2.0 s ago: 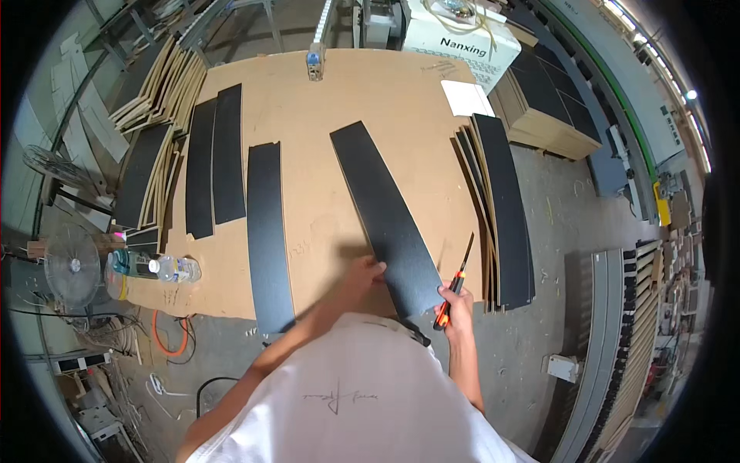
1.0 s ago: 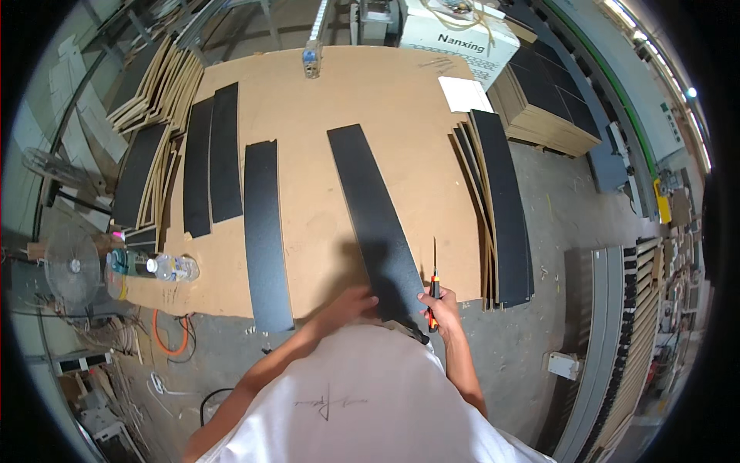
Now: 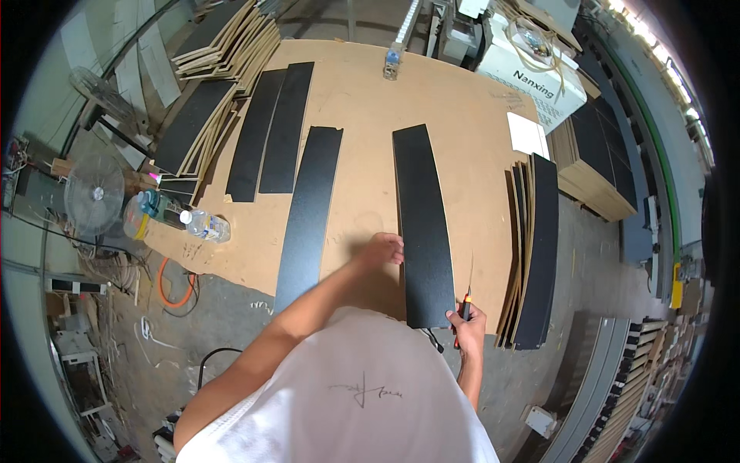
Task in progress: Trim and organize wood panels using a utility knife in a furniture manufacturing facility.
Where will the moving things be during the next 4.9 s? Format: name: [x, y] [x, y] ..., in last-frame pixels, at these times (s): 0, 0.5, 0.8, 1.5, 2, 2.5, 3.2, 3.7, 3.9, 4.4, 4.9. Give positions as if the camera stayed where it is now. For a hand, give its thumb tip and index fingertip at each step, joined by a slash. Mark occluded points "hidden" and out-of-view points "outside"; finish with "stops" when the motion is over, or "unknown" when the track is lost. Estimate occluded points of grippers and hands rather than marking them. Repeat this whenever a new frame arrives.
orange and black utility knife: [466, 308] [471, 307] [481, 304] [505, 228] [542, 232] [469, 247] [454, 273] [465, 261] [464, 254] [483, 264] [512, 268]
long black wood panel: [424, 222] [429, 220] [438, 191] stops
long black wood panel: [309, 214] [309, 214] [311, 213] [413, 210] [442, 250] [396, 252] [366, 258] [391, 263] [404, 255] [309, 146] [388, 211]
left hand: [400, 244]/[403, 247] [354, 247]/[337, 225] [331, 254]/[298, 226] [336, 295]/[370, 255] [356, 297]/[373, 281] [381, 244]/[367, 240] [350, 257]/[331, 251] [381, 255]/[370, 242] [395, 240]/[386, 236] [165, 78]/[196, 69] [269, 158]/[277, 156]
right hand: [448, 314]/[454, 314] [459, 306]/[461, 306] [472, 302]/[471, 302] [506, 221]/[494, 214] [521, 218]/[538, 208] [454, 254]/[463, 239] [457, 288]/[460, 283] [460, 256]/[450, 266] [439, 256]/[431, 253] [475, 256]/[468, 247] [488, 269]/[511, 239]

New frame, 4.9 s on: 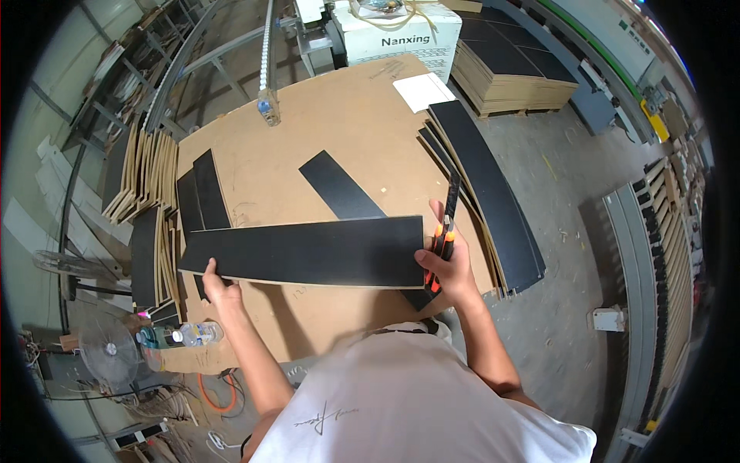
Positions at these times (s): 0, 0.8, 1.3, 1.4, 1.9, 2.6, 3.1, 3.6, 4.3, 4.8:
orange and black utility knife: [444, 235] [488, 236] [478, 231] [462, 237] [382, 262] [381, 258] [383, 258] [420, 228] [405, 174] [385, 163]
long black wood panel: [306, 252] [345, 244] [304, 248] [272, 252] [239, 257] [239, 251] [237, 254] [250, 275] [189, 245] [282, 245]
left hand: [209, 258]/[216, 253] [388, 297]/[382, 251] [368, 263]/[363, 238] [339, 269]/[323, 242] [284, 269]/[253, 252] [276, 269]/[247, 248] [274, 272]/[252, 253] [296, 298]/[261, 271] [200, 264]/[199, 252] [193, 256]/[208, 235]
right hand: [418, 251]/[429, 209] [448, 253]/[462, 217] [419, 259]/[431, 205] [397, 274]/[411, 212] [371, 291]/[372, 251] [370, 287]/[371, 244] [374, 286]/[372, 245] [400, 244]/[401, 231] [413, 203]/[422, 179] [432, 254]/[430, 235]

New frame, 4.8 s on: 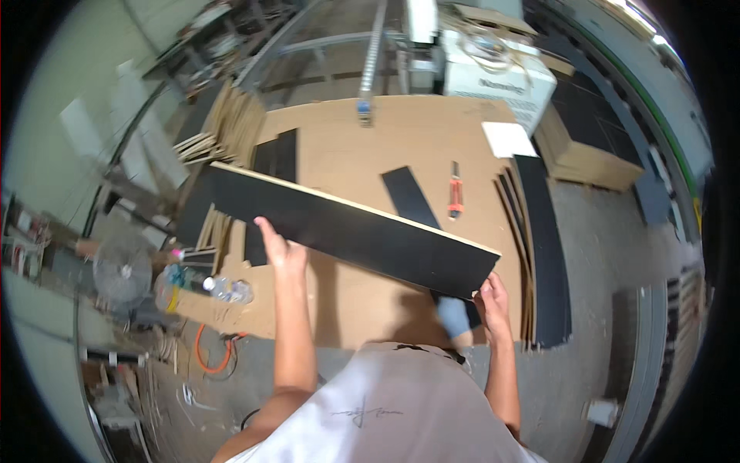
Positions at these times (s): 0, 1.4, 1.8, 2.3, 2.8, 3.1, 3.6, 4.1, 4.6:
long black wood panel: [353, 234] [374, 286] [342, 303] [348, 302] stops
large stack of black wood panels: [538, 250] [538, 250] [538, 250] [538, 250] [528, 258] [525, 248] [518, 256] stops
left hand: [254, 218]/[274, 205] [328, 266]/[338, 263] [319, 296]/[314, 298] [425, 398]/[418, 396] [526, 312]/[497, 314] [553, 306]/[528, 301] [515, 380]/[513, 370] [523, 375]/[519, 355] [505, 378]/[506, 361]
right hand: [476, 284]/[478, 268] [474, 331]/[471, 325] [508, 349]/[506, 340] [583, 301]/[579, 298] [572, 280]/[560, 274] [553, 285]/[538, 275] [499, 138]/[499, 145] [491, 176]/[492, 188] [498, 172]/[496, 182]

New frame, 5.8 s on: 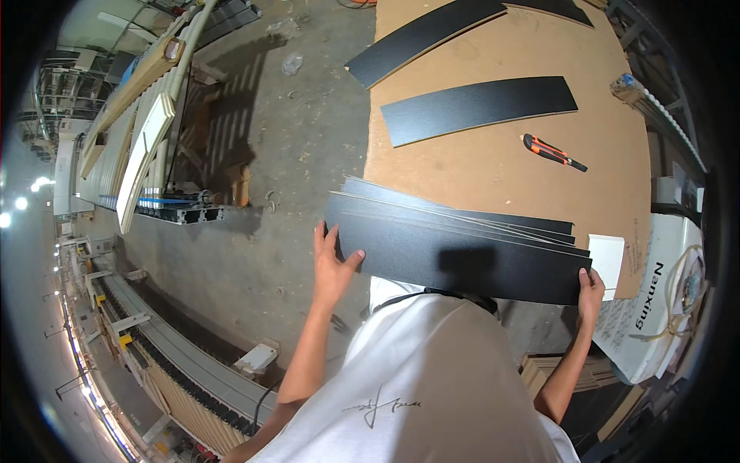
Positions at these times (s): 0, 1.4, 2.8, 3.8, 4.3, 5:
large stack of black wood panels: [457, 229] [457, 229] [449, 238] [468, 212] [471, 202] [468, 231]
small bunch of black wood panels: [457, 252] [503, 250] [617, 245] stops
left hand: [358, 256]/[335, 227] [455, 183]/[450, 149] [332, 218]/[327, 216] [363, 171]/[365, 174] [368, 158]/[367, 176] [355, 199]/[367, 200]
right hand: [583, 270]/[583, 269] [602, 313]/[584, 310] [598, 298]/[596, 294] [577, 232]/[572, 237] [581, 236]/[578, 242] [577, 265]/[564, 269]

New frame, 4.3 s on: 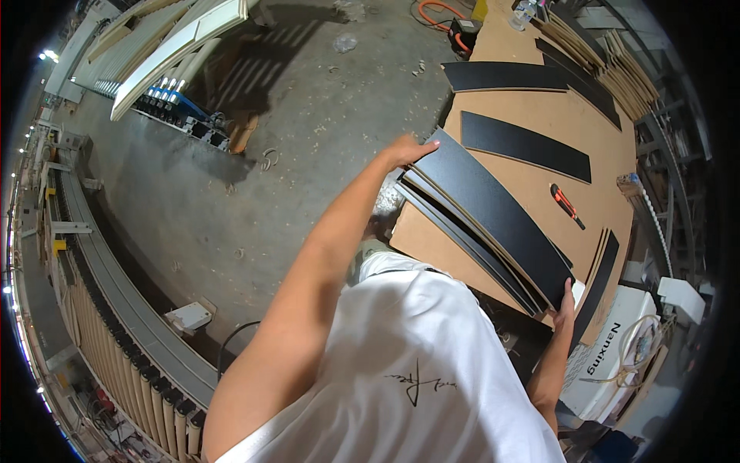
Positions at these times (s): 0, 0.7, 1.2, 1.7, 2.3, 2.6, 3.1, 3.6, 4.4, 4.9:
large stack of black wood panels: [491, 222] [484, 236] [453, 258] [478, 241] [494, 242] [489, 246] [463, 245] [478, 230] [471, 213] [473, 215]
small bunch of black wood panels: [597, 284] [597, 284] [597, 284] [597, 284] [597, 284] [597, 284] [580, 302] [574, 300] [489, 211] hidden
left hand: [438, 145]/[420, 162] [414, 173]/[412, 183] [397, 160]/[381, 178] [404, 135]/[393, 163] [448, 238]/[485, 197] [452, 228]/[484, 213] [445, 231]/[475, 211] [462, 252]/[491, 221] [461, 264]/[506, 219] [467, 250]/[496, 199]
right hand: [570, 278]/[561, 285] [564, 299]/[547, 303] [531, 331]/[523, 334] [547, 290]/[535, 299] [495, 275]/[515, 244] [489, 272]/[520, 247] [577, 326]/[573, 335] [571, 332]/[559, 350] [517, 258]/[527, 263] [549, 293]/[557, 290]

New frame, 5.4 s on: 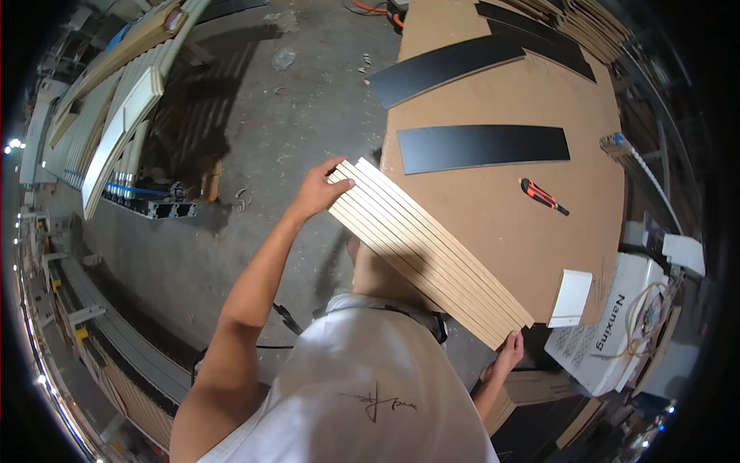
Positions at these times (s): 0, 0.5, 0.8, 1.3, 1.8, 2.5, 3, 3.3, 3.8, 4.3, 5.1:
large stack of black wood panels: [425, 251] [435, 264] [434, 261] [400, 294] [400, 294] [379, 243] [372, 221] [393, 234] [419, 253] [413, 273] [427, 297]
long black wood panel: hidden [443, 254] [439, 249] [451, 226] [369, 219] [113, 160] [109, 156] [110, 158] [110, 158] [110, 158] hidden
left hand: [353, 184]/[345, 163] [338, 177]/[334, 161] [341, 180]/[335, 161] [329, 148]/[325, 128] [192, 198]/[209, 211] [125, 223]/[138, 217] [123, 205]/[122, 206] [119, 199]/[121, 205] [337, 154]/[363, 156] [342, 142]/[366, 151] [398, 340]/[456, 292]
right hand: [512, 334]/[514, 328] [505, 328]/[515, 326] [508, 328]/[515, 326] [567, 353]/[567, 347] [625, 266]/[633, 237] [457, 263]/[477, 257] [396, 272]/[452, 241] [414, 288]/[464, 231] [434, 303]/[462, 252] [394, 308]/[434, 266] [555, 308]/[550, 313]

